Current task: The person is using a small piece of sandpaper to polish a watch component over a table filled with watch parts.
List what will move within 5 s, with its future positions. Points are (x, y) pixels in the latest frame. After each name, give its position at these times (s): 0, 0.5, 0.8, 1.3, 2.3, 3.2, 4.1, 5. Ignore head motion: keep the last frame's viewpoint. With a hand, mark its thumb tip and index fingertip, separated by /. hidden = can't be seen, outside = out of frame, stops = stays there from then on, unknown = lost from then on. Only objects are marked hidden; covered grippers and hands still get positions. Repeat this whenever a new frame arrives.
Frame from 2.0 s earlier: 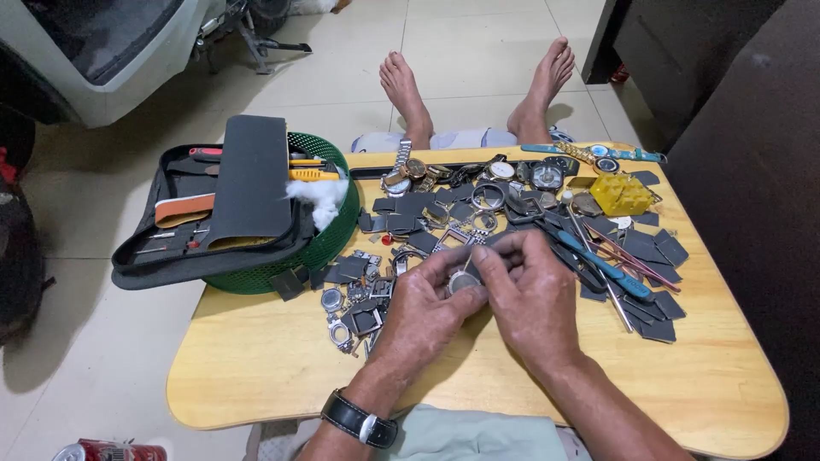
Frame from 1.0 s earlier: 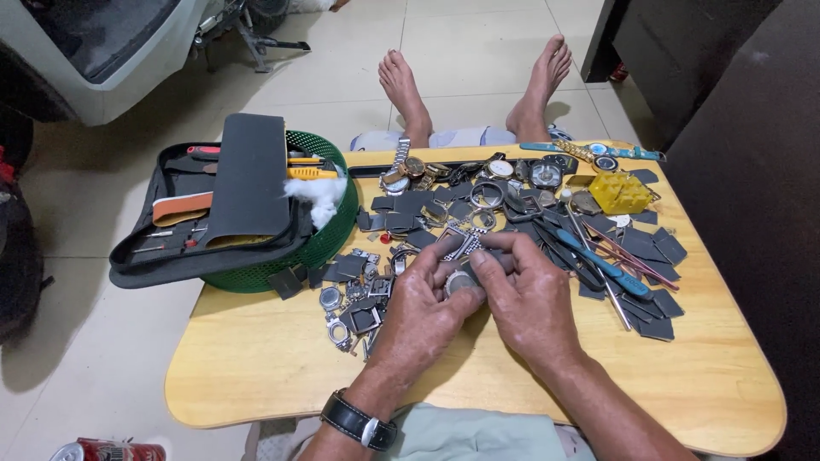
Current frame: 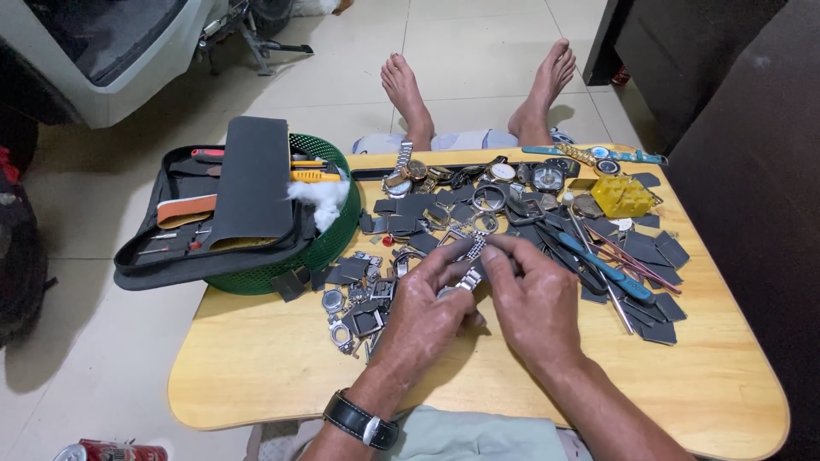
left hand: (472, 311)/(468, 243) (474, 300)/(469, 241) (472, 303)/(470, 240) (470, 303)/(469, 237) (475, 291)/(457, 229) (476, 289)/(453, 236) (475, 292)/(449, 232) (465, 285)/(447, 235)
right hand: (492, 253)/(489, 244) (490, 254)/(488, 246) (499, 252)/(499, 242) (491, 258)/(492, 244) (481, 262)/(492, 247) (490, 265)/(495, 236) (478, 264)/(479, 252) (478, 267)/(479, 253)

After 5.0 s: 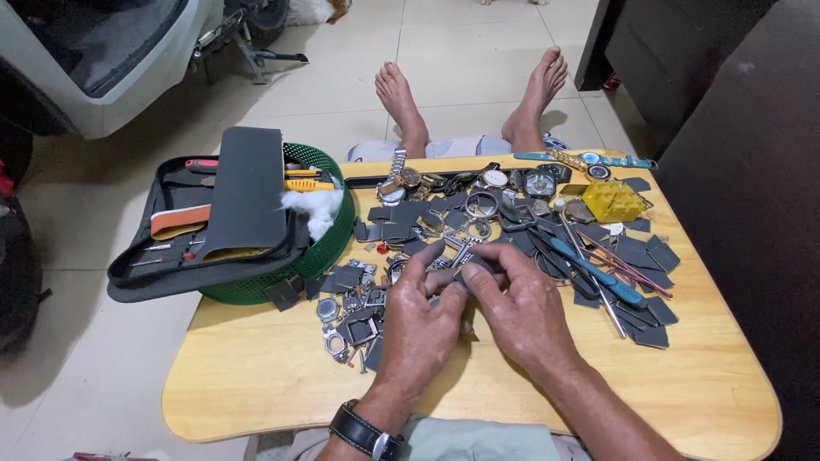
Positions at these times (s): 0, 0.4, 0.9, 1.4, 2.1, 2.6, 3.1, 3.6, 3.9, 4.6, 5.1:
silver metal watch case: (448, 295) (451, 295) (457, 291) (454, 295) (458, 289) (460, 291) (465, 287) (467, 283) (462, 281) stops
small dark sandpaper piece: (466, 275) (474, 268) (476, 268) (472, 277) (477, 273) (480, 268) (481, 268) (485, 263) (485, 264) (463, 268) (466, 265)
left hand: (459, 291)/(440, 242) (463, 294)/(438, 239) (466, 293)/(439, 238) (465, 295)/(447, 246) (468, 296)/(476, 302) (470, 294)/(478, 304) (460, 292)/(480, 288) (460, 289)/(474, 281) (454, 285)/(465, 276) (464, 281)/(465, 277) (463, 289)/(473, 270)
right hand: (472, 273)/(472, 258) (473, 274)/(473, 255) (480, 265)/(484, 251) (476, 277)/(479, 259) (479, 279)/(481, 250) (479, 269)/(492, 239) (481, 267)/(485, 236) (483, 258)/(493, 235) (493, 257)/(502, 238) (466, 267)/(481, 265) (466, 260)/(476, 252)

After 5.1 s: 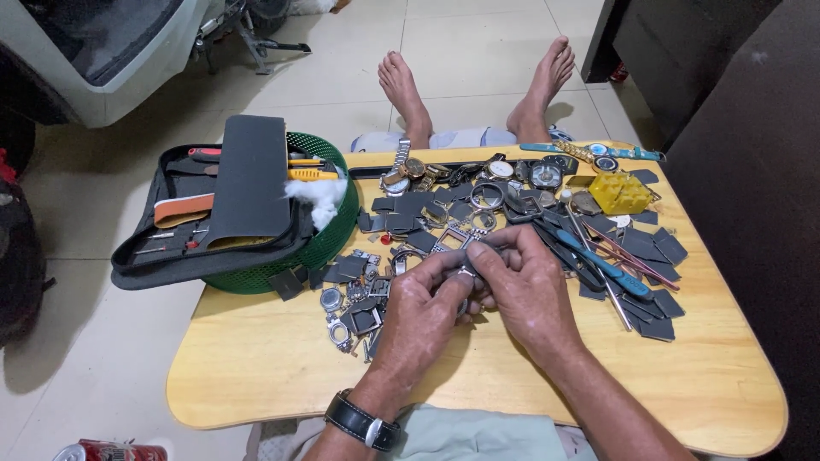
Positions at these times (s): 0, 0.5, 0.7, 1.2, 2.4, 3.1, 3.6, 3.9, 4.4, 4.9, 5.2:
silver metal watch case: (463, 274) (463, 280) (474, 279) (477, 283) (471, 273) (459, 277) (461, 278) (479, 281) (468, 283) (470, 280) (476, 278)
small dark sandpaper piece: (471, 257) (477, 262) (484, 257) (487, 253) (488, 257) (467, 265) (473, 261) (493, 251) (483, 264) (484, 260) (485, 257)
left hand: (468, 281)/(479, 262) (467, 285)/(476, 272) (475, 291)/(485, 286) (477, 294)/(490, 288) (469, 286)/(479, 276) (460, 283)/(471, 267) (467, 283)/(475, 252) (480, 292)/(481, 272) (478, 289)/(480, 288) stops
right hand: (472, 252)/(482, 244) (474, 254)/(485, 224) (480, 253)/(491, 221) (485, 251)/(497, 228) (490, 250)/(500, 240) (471, 257)/(499, 232) (479, 260)/(491, 229) (503, 247)/(507, 232) (491, 255)/(477, 232) (490, 253)/(497, 225) (491, 250)/(497, 229)

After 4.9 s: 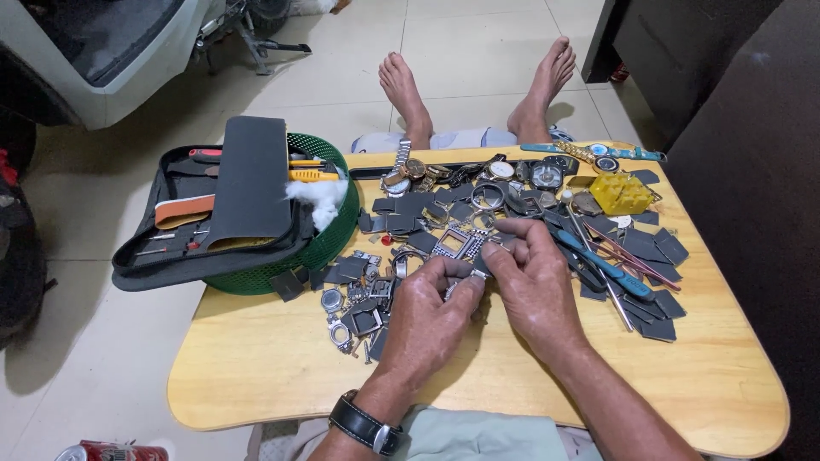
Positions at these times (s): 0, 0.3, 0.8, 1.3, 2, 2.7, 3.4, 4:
right hand: (490, 253)/(498, 225) (491, 250)/(498, 229) (493, 253)/(493, 233) (482, 251)/(483, 242) (483, 256)/(481, 251) (489, 249)/(489, 239) (480, 253)/(482, 239) (471, 257)/(461, 240)

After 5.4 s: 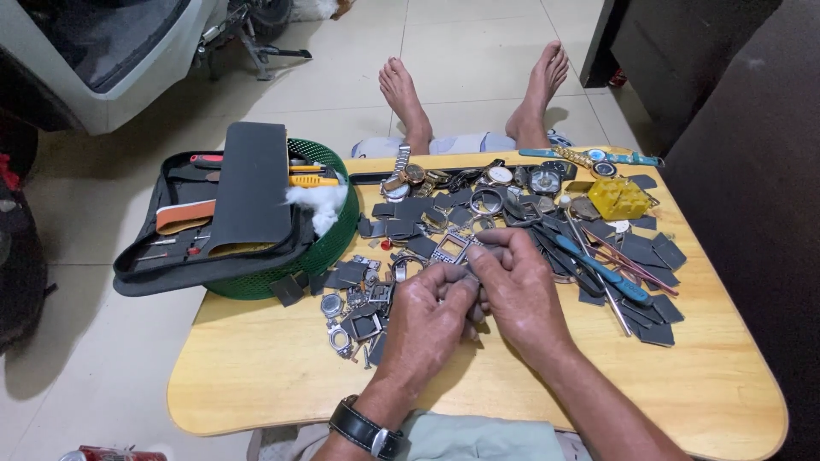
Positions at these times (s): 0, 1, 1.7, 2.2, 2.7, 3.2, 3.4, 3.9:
left hand: (473, 287)/(482, 288) (476, 291)/(487, 285) (471, 286)/(482, 269) (473, 292)/(481, 281) (477, 295)/(484, 291) (485, 295)/(490, 286) (473, 281)/(477, 297) (472, 288)/(484, 282)
right hand: (473, 254)/(477, 238) (474, 252)/(471, 248) (474, 253)/(468, 254) (468, 250)/(469, 248) (469, 255)/(470, 252) (472, 257)/(475, 237) (471, 258)/(466, 253) (478, 263)/(480, 241)

